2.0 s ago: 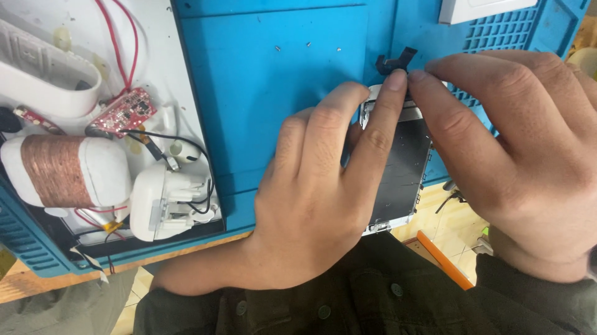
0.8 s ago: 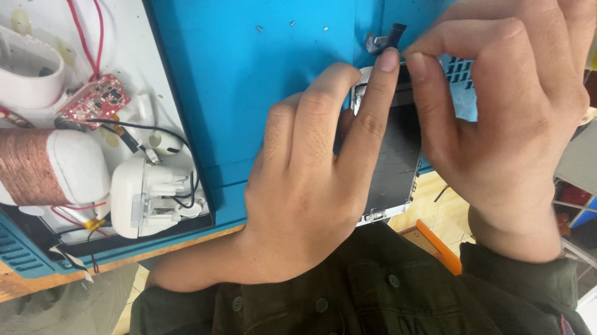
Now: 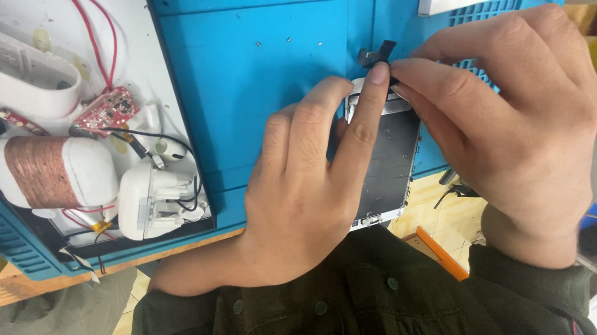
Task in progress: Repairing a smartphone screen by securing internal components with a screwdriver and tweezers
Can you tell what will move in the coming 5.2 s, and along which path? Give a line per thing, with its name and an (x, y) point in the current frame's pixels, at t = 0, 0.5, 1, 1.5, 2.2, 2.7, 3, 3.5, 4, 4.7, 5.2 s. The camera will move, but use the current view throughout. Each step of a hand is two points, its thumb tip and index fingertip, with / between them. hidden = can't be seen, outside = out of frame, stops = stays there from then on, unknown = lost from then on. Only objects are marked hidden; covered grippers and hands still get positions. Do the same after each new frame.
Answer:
left hand: (324, 112)/(379, 68) (342, 107)/(383, 70) (331, 114)/(384, 70) (332, 111)/(381, 70) (364, 152)/(379, 153) (372, 158)/(388, 115) (355, 128)/(390, 99) (369, 126)/(399, 92) (356, 112)/(403, 81) (373, 103)/(403, 76) (380, 101)/(415, 72)
right hand: (392, 65)/(397, 62) (395, 61)/(409, 71) (396, 74)/(397, 72) (413, 62)/(419, 69) (295, 73)/(300, 68) (470, 86)/(461, 51) (465, 116)/(463, 93) (446, 98)/(453, 55) (429, 118)/(428, 71) (440, 108)/(414, 76) (447, 115)/(428, 71)

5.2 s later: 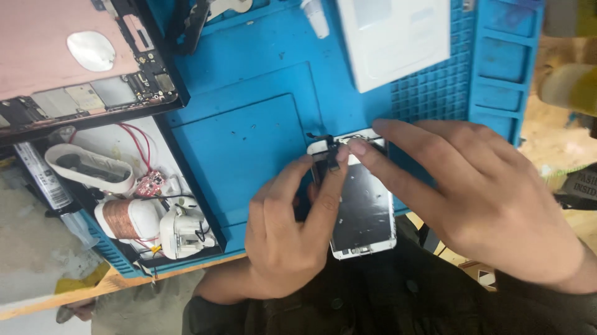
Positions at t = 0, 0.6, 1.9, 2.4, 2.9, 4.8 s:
left hand: (313, 173)/(341, 149) (323, 202)/(356, 174) (329, 212)/(359, 188) (317, 203)/(355, 185) (313, 224)/(363, 210) (303, 223)/(344, 215)

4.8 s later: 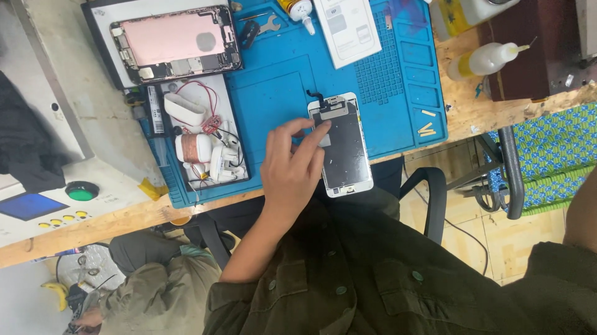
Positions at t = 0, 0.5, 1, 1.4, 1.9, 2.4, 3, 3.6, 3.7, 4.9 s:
yellow-orange precision screwdriver with silver cap: hidden hidden hidden outside (565, 58) (308, 61) (413, 94) (422, 156) (421, 157) (438, 176)
left hand: (303, 140)/(328, 126) (302, 141)/(328, 127) (301, 141)/(325, 128) (308, 141)/(331, 132) (305, 140)/(321, 128) (305, 143)/(320, 130) (315, 144)/(307, 137) (364, 184)/(353, 169) (364, 184)/(354, 170) (368, 197)/(362, 187)

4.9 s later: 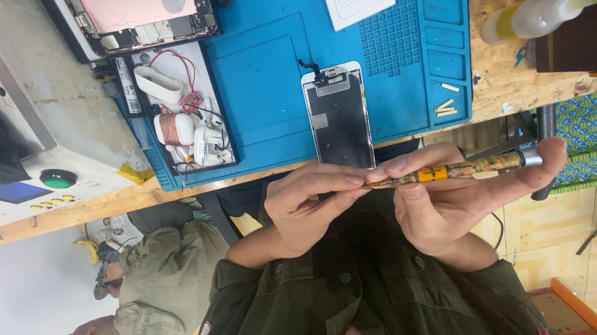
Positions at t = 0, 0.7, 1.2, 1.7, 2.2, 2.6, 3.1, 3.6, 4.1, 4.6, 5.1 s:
yellow-orange precision screwdriver with silver cap: (454, 170) (452, 171) (449, 172) (451, 178) (467, 137) (425, 57) (408, 47) (399, 50) (373, 30) (367, 35) (366, 34)
left hand: (364, 192)/(357, 182) (366, 192)/(354, 182) (364, 191)/(352, 181) (363, 187)/(353, 179) (346, 158)/(332, 140) (331, 98)/(332, 62) (330, 87)/(328, 55) (324, 81)/(328, 55) (315, 82)/(329, 57) stops
right hand: (406, 172)/(545, 155) (405, 174)/(545, 152) (403, 174)/(537, 155) (397, 175)/(541, 168) (411, 144)/(517, 123) (384, 61)/(398, 47) (368, 50)/(378, 37) (360, 49)/(373, 40) (359, 53)/outside (367, 59)/(372, 14) (363, 62)/(374, 10)

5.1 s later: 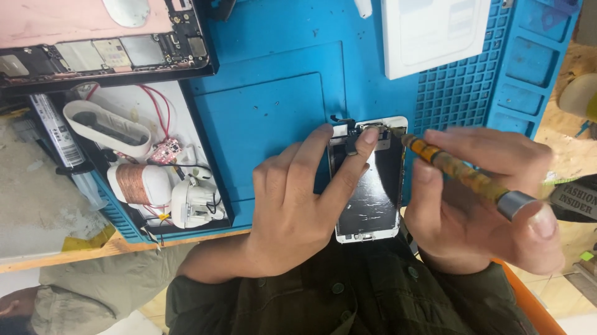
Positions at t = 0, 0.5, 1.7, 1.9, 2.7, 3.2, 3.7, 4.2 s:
yellow-orange precision screwdriver with silver cap: (459, 170) (460, 172) (256, 126) (283, 151) (497, 281) (517, 275) (533, 302) (539, 320)
left hand: (347, 155)/(372, 133) (349, 160)/(374, 134) (343, 231)/(332, 233) (336, 261)/(312, 258) outside outside outside (379, 321)/(361, 328)
right hand: (424, 170)/(528, 211) (418, 159)/(527, 218) (261, 146)/(236, 84) (271, 162)/(312, 124) (435, 323)/outside (444, 290)/outside (433, 266)/outside (440, 248)/outside

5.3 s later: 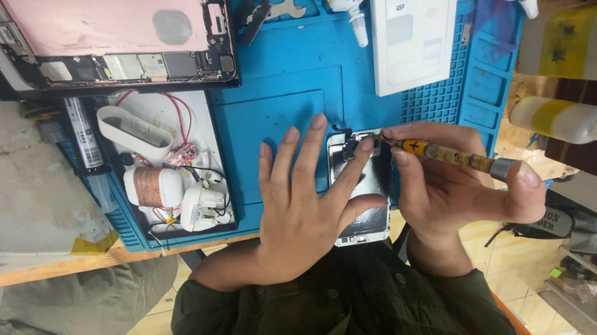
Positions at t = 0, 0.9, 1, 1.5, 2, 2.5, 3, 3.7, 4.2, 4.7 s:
yellow-orange precision screwdriver with silver cap: (446, 154) (428, 164) (430, 167) (422, 176) (415, 180) (416, 183) (416, 183) (416, 188) (416, 173) (263, 152)
left hand: (392, 204)/(370, 142) (391, 206)/(369, 145) (392, 205)/(368, 147) (392, 207)/(367, 152) (391, 205)/(365, 154) (390, 203)/(366, 154) (389, 205)/(366, 155) (389, 205)/(367, 158) (371, 225)/(349, 211) (341, 253)/(319, 260)
right hand: (405, 145)/(504, 171) (392, 164)/(474, 190) (409, 173)/(479, 192) (400, 179)/(473, 200) (408, 172)/(463, 207) (406, 180)/(460, 218) (395, 168)/(456, 221) (394, 163)/(463, 227) (392, 158)/(459, 195) (263, 151)/(260, 122)

